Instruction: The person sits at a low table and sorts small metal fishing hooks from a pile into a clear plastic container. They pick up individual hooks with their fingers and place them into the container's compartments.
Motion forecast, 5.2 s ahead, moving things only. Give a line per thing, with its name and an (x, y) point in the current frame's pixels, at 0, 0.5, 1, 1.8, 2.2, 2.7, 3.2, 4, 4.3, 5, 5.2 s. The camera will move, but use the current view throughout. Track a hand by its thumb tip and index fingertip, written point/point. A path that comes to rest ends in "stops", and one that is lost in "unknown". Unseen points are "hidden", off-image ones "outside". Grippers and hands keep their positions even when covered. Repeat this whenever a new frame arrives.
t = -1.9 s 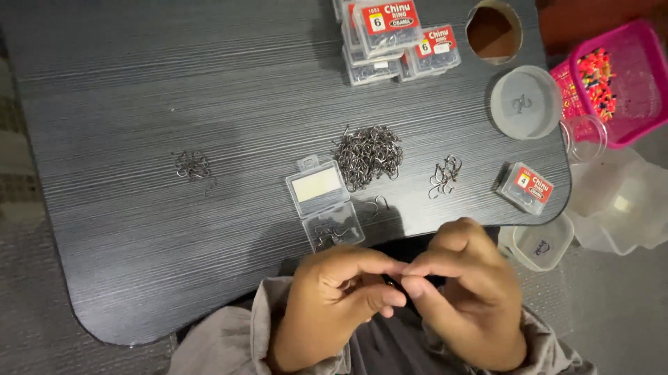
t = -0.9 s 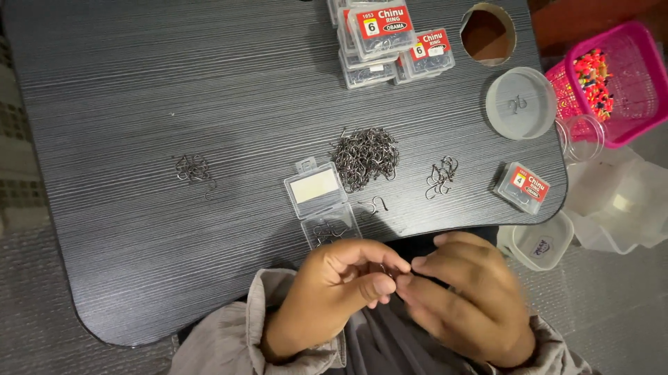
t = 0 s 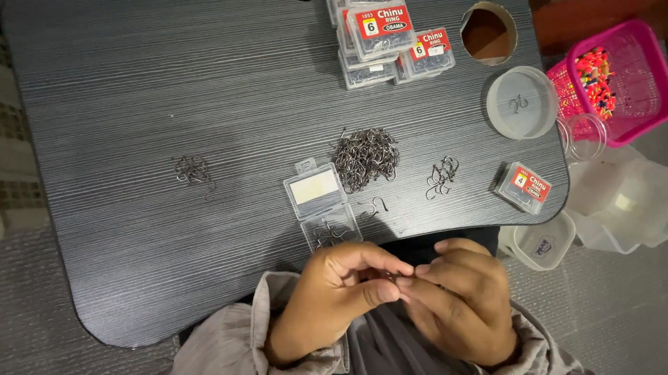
small metal fishing hook: (392, 275) (413, 257) (419, 198) (426, 130) stops
small metal fishing hook: hidden (423, 260) (499, 223) (490, 223) (464, 212) (442, 206) hidden hidden hidden hidden hidden
left hand: (403, 288)/(408, 270) (407, 269)/(405, 247) (411, 232)/(409, 238) (420, 103)/(427, 110) (405, 311)/(386, 319) unknown
right hand: (404, 290)/(406, 283) (432, 263)/(431, 262) (504, 230)/(505, 227) (498, 229)/(497, 226) (474, 219)/(476, 216) (450, 209)/(451, 210) (421, 210)/(423, 201) (439, 225)/(440, 220) (553, 272)/(551, 266) (316, 253)/(318, 249) (325, 262)/(326, 258)

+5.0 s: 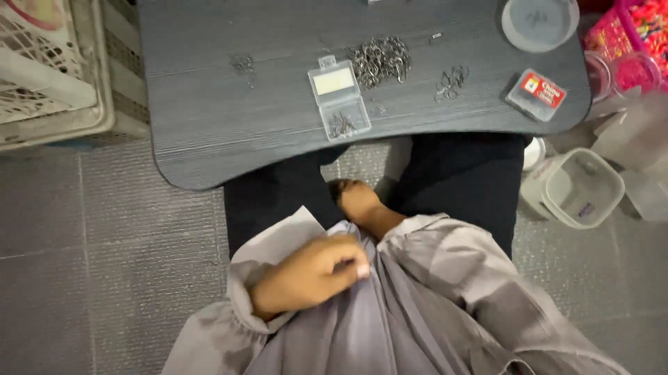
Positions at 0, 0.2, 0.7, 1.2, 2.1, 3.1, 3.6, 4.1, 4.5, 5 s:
small metal fishing hook: (380, 109) (380, 109) (380, 109) (380, 109) hidden hidden hidden (399, 94) hidden hidden
left hand: (364, 266)/(362, 267) (342, 170)/(327, 153) (370, 176)/(361, 170) (365, 243)/(363, 240) (315, 23)/(323, 21) (325, 52)/(326, 50) (326, 66)/(324, 61) (325, 71)/(324, 65) (325, 72)/(325, 67) (324, 68)/(325, 61)
right hand: (342, 195)/(345, 194) (347, 192)/(348, 190) (367, 120)/(363, 109) (358, 177)/(356, 177) (375, 112)/(374, 100) (386, 108)/(390, 98) (372, 107)/(378, 102) (403, 107)/(398, 92) (391, 96)/(399, 88) (404, 68)/(410, 63)

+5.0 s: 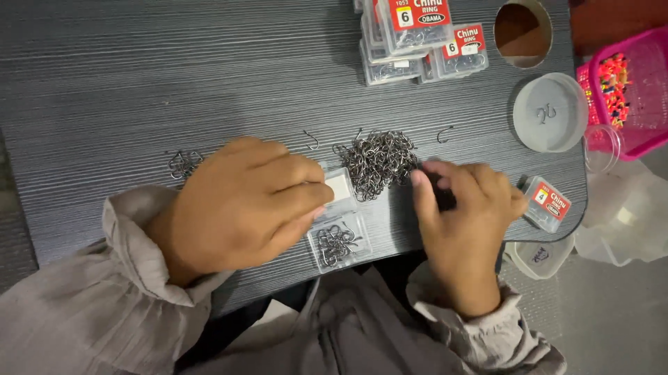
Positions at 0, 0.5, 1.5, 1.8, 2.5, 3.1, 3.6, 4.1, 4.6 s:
small metal fishing hook: hidden (408, 187) (392, 230) (379, 252) hidden hidden hidden hidden hidden
small metal fishing hook: hidden hidden (405, 200) (405, 200) (406, 200) (393, 221) stops
small metal fishing hook: hidden hidden hidden hidden hidden hidden (395, 210) (408, 222) (408, 222)
left hand: (321, 204)/(323, 197) (364, 259)/(368, 180) (331, 293)/(372, 211) (337, 304)/(384, 197) (306, 303)/(354, 237) (335, 294)/(325, 236) (349, 285)/(337, 229) (344, 280)/(345, 232) (350, 278)/(359, 228)
right hand: (414, 179)/(420, 171) (415, 189)/(417, 191) (395, 245)/(404, 238) (389, 249)/(393, 245) (409, 211)/(415, 202) (418, 217)/(415, 212) (408, 208)/(408, 207) (444, 241)/(445, 236) (418, 235)/(432, 225)

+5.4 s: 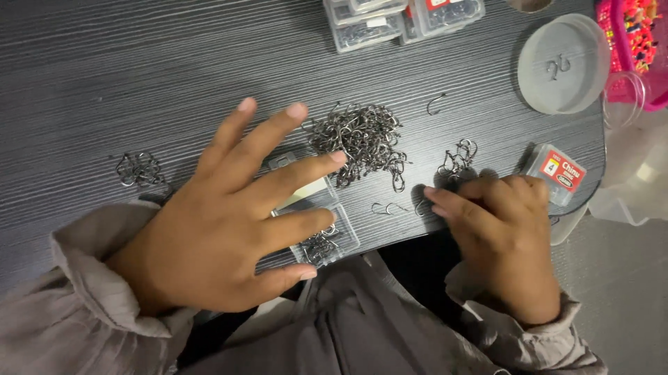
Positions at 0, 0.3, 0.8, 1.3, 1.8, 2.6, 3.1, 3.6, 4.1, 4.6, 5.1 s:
small metal fishing hook: (380, 208) (380, 208) (380, 208) (380, 208) (380, 208) (380, 208) (380, 208) (361, 231) (341, 248) hidden hidden
small metal fishing hook: (397, 207) (397, 207) (397, 207) (398, 203) (397, 204) (378, 234) (332, 250) hidden hidden hidden hidden
left hand: (320, 278)/(328, 224) (315, 277)/(324, 227) (317, 283)/(323, 237) (319, 287)/(351, 257) (313, 284)/(346, 236) (289, 314)/(333, 220) (298, 297)/(342, 221) (297, 297)/(341, 221) (297, 292)/(344, 217) (301, 293)/(345, 217) (307, 307)/(339, 235)
right hand: (446, 201)/(431, 195) (433, 204)/(432, 202) (408, 223)/(415, 205) (410, 208)/(419, 206) (410, 216)/(420, 201) (380, 244)/(384, 235) (339, 278)/(344, 243) (362, 245)/(363, 238) (350, 255)/(351, 246) (370, 221)/(368, 190) (392, 203)/(400, 185)

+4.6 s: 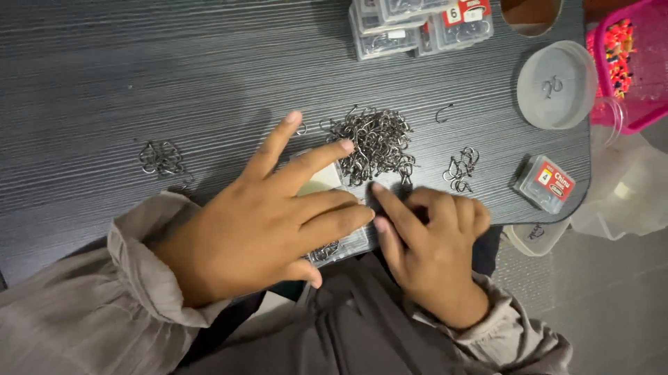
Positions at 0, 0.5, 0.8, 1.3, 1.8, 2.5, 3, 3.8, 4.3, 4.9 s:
small metal fishing hook: hidden hidden hidden hidden hidden (378, 185) (383, 222) (373, 224) hidden hidden
small metal fishing hook: hidden hidden hidden hidden hidden hidden hidden (399, 184) (394, 199) (410, 194)
left hand: (315, 287)/(366, 213) (320, 301)/(358, 230) (346, 309)/(369, 212) (356, 306)/(379, 203) (360, 296)/(373, 197) (204, 154)/(253, 137) (231, 136)/(271, 127) (270, 147)/(294, 143) (276, 141)/(296, 145) (275, 142)/(300, 144)
right hand: (383, 220)/(382, 191) (404, 204)/(412, 188) (398, 209)/(406, 201) (404, 197)/(383, 193) (401, 194)/(403, 189) (390, 190)/(390, 187) (392, 227)/(391, 220) (380, 236)/(388, 231) (405, 208)/(412, 193) (421, 203)/(424, 200)

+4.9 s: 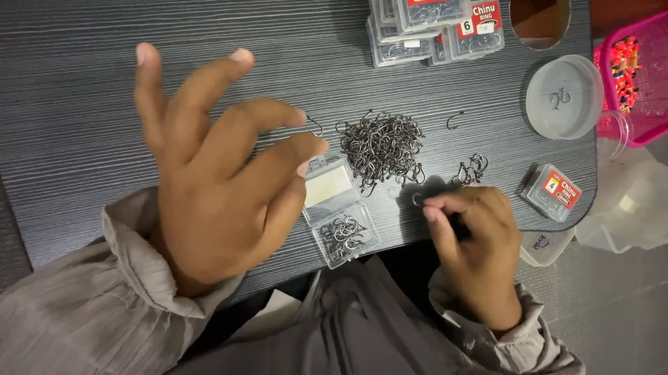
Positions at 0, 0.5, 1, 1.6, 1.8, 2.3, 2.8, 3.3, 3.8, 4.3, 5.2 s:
small metal fishing hook: hidden hidden hidden hidden (421, 188) (422, 198) (408, 227) (404, 229) hidden hidden hidden
left hand: (295, 144)/(320, 147) (298, 145)/(323, 148) (301, 149)/(324, 150) (301, 148)/(324, 151) (302, 148)/(325, 150) (304, 149)/(323, 150) (300, 152)/(325, 152) (302, 148)/(324, 154) (300, 149)/(325, 157) (305, 148)/(327, 152) (305, 160)/(326, 153)
right hand: (429, 209)/(432, 206) (425, 187)/(436, 170) (417, 221)/(424, 221) (413, 188)/(415, 175) (426, 188)/(428, 184) (432, 206)/(442, 186) (446, 226)/(447, 210) (403, 236)/(410, 228) (394, 228)/(396, 214) (404, 224)/(407, 212) (410, 227)/(412, 211)

